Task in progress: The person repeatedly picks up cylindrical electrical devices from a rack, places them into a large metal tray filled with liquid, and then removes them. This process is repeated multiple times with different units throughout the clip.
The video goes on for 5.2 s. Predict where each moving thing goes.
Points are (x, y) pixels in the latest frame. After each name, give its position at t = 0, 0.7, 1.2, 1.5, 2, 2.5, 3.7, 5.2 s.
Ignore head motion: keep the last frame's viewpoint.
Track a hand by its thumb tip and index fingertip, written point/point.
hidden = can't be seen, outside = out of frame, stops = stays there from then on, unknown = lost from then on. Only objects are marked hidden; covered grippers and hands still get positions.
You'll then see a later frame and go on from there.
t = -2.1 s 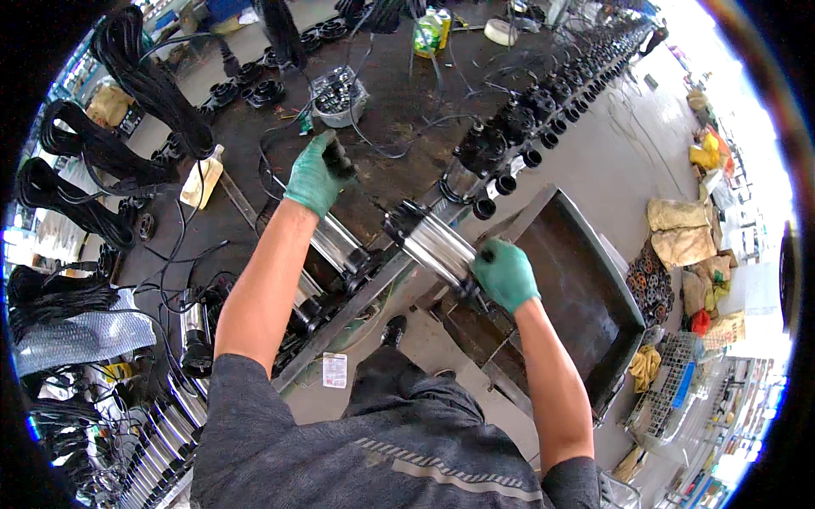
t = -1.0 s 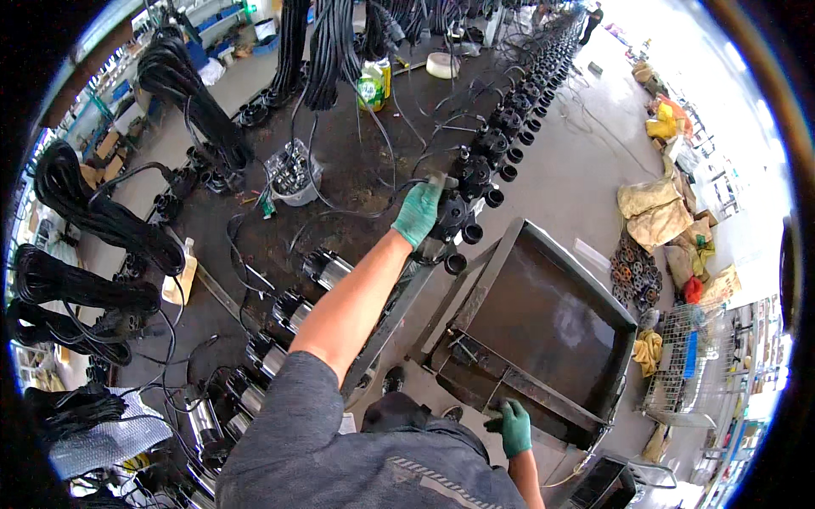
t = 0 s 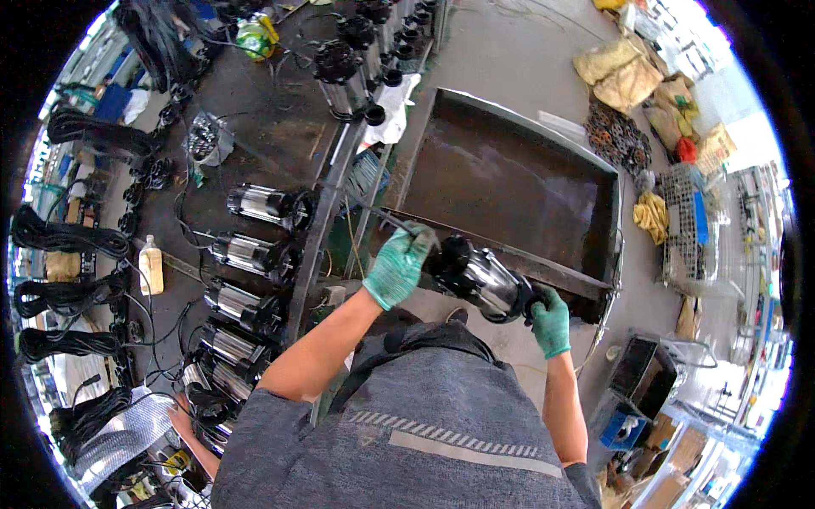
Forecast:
metal T-handle fitting: hidden hidden hidden hidden (581, 303) (534, 301) (528, 296) (523, 291)
left hand: (428, 236)/(433, 240) (421, 249)/(407, 258) (450, 281)/(430, 255) (449, 280)/(434, 257) (456, 284)/(434, 256) (444, 279)/(426, 253) (448, 280)/(427, 252) (451, 280)/(423, 251)
right hand: (536, 306)/(530, 288) (528, 279)/(537, 265) (582, 331)/(593, 331) (589, 323)/(592, 320) (585, 312)/(585, 305) (540, 301)/(537, 296) (535, 291)/(535, 289) (529, 285)/(523, 286)

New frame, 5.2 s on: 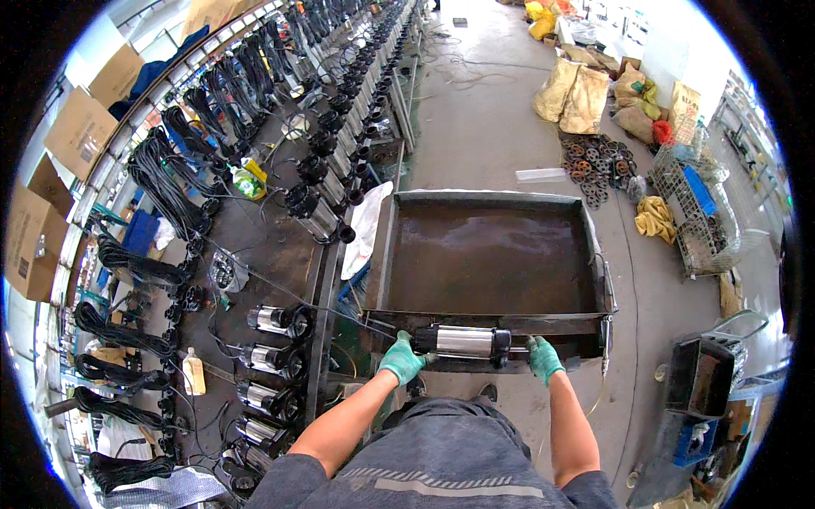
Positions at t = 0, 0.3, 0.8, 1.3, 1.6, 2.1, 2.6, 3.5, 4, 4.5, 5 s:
coiled black power cable: hidden hidden hidden hidden hidden (164, 196) (164, 196) (151, 167) (127, 231) (134, 228) (124, 240)
metal T-handle fitting: (522, 349) (523, 352) (522, 351) (520, 352) (524, 351) (529, 349) (537, 334) hidden hidden hidden hidden
left hand: (436, 358)/(409, 339) (433, 359)/(409, 340) (433, 359)/(410, 340) (433, 360)/(410, 341) (435, 357)/(411, 338) (442, 352)/(414, 340) (381, 297)/(368, 292) (185, 196)/(168, 197) (169, 241)/(153, 250) (177, 244)/(160, 254) (167, 250)/(149, 261)
right hand: (526, 341)/(522, 344) (532, 342)/(526, 356) (528, 343)/(524, 343) (523, 359)/(524, 348) (522, 351)/(528, 339) (530, 357)/(524, 334) (541, 324)/(533, 313) (502, 329)/(506, 320) stops

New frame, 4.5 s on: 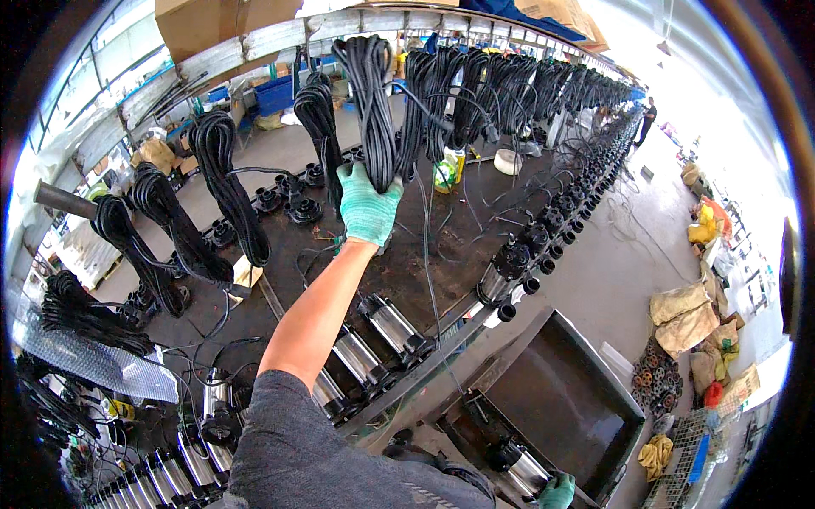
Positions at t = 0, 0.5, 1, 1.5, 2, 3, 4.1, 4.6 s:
steel and black submersible pump: (523, 470) (523, 470) (524, 470) (523, 471) (523, 473) (520, 467) (507, 458) (505, 458)
coiled black power cable: (371, 112) (344, 108) (345, 122) (334, 135) (319, 144) stops
coiled black power cable: (413, 115) (413, 115) (413, 115) (413, 115) (410, 106) (440, 312) (430, 309) (430, 309)
left hand: (395, 180)/(364, 166) (378, 173)/(344, 158) (375, 187)/(351, 170) (356, 204)/(328, 182) (426, 165)/(400, 141) (446, 325)/(425, 294) (488, 455)/(481, 433) (485, 455)/(478, 430)
right hand: (553, 478)/(557, 471) (553, 478)/(559, 475) (554, 478)/(557, 470) (554, 481)/(554, 476) (555, 484)/(557, 479) (549, 478)/(554, 471) (535, 503)/(548, 489) outside

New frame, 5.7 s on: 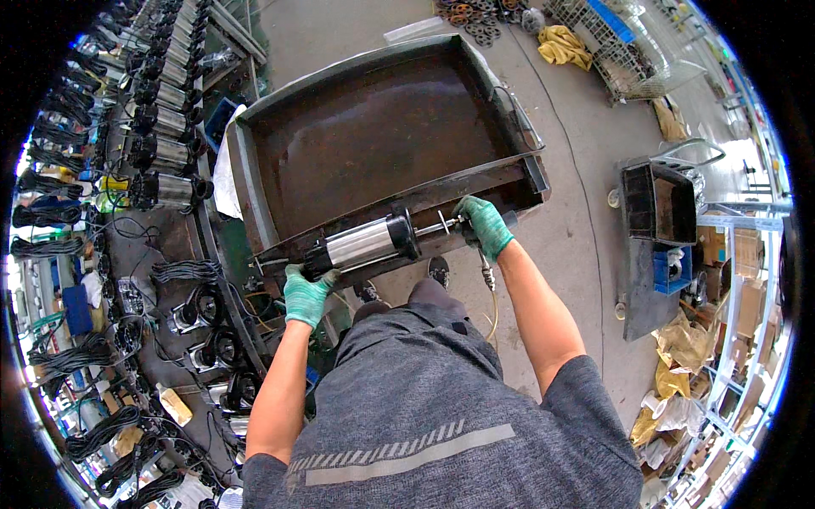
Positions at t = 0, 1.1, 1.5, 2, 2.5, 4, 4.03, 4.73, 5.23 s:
metal T-handle fitting: (269, 263) (269, 263) (269, 263) (277, 258) (280, 257) (301, 269) (299, 269) (300, 269) (306, 268)
metal air nozzle with hose: (476, 242) (538, 187) (543, 179) (538, 188) stops
left hand: (337, 272)/(306, 265) (339, 272)/(306, 265) (343, 271)/(316, 262) (261, 261)/(262, 258) (269, 253)/(271, 254) (298, 276)/(300, 261) (297, 277)/(298, 259) (286, 260)/(300, 256) (300, 281)/(298, 268)
right hand: (462, 207)/(457, 216) (536, 185)/(538, 178) (535, 159)/(541, 156) (388, 208)/(393, 200) (396, 204)/(398, 198) stops

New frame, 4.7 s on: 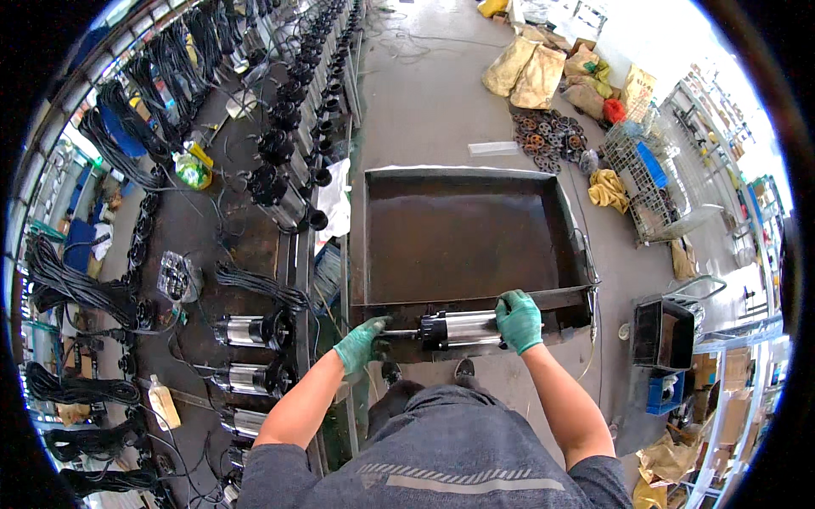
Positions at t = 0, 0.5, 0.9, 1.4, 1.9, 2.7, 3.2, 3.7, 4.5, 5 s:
left hand: (382, 320)/(391, 320) (379, 343)/(380, 331) (379, 323)/(386, 331) (385, 341)/(385, 324) (384, 335)/(379, 332) (387, 338)/(387, 332) (385, 342)/(380, 333) (383, 335)/(383, 337) (371, 336)/(370, 324) (365, 336)/(370, 323)

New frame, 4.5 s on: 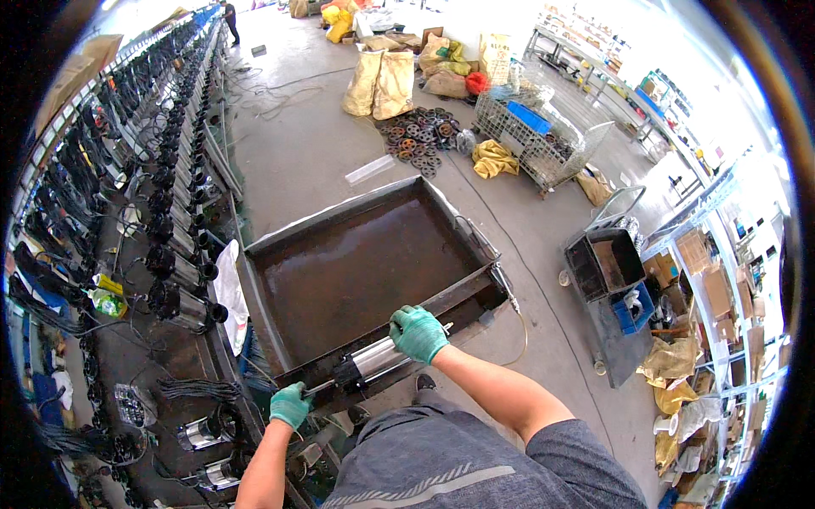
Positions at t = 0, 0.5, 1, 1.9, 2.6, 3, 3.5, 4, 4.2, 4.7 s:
metal air nozzle with hose: (506, 288) (506, 288) (511, 285) (330, 415) (304, 419) (302, 420) (306, 422) (415, 337) (499, 292) (504, 281)
left hand: (308, 396)/(302, 386) (303, 398)/(301, 385) (295, 415)/(286, 416) (287, 389)/(295, 388) (291, 389)/(299, 397) (295, 389)/(300, 396) (282, 392)/(292, 397) (377, 305)/(391, 302) (419, 334)/(420, 325) (332, 432)/(331, 429)
right hand: (393, 325)/(397, 322) (391, 325)/(395, 322) (509, 295)/(517, 292) (394, 380)/(384, 366) (397, 330)/(394, 325) (399, 332)/(393, 324) (397, 337)/(392, 326) (437, 365)/(434, 344) (506, 323)/(511, 315) (510, 302)/(515, 297)

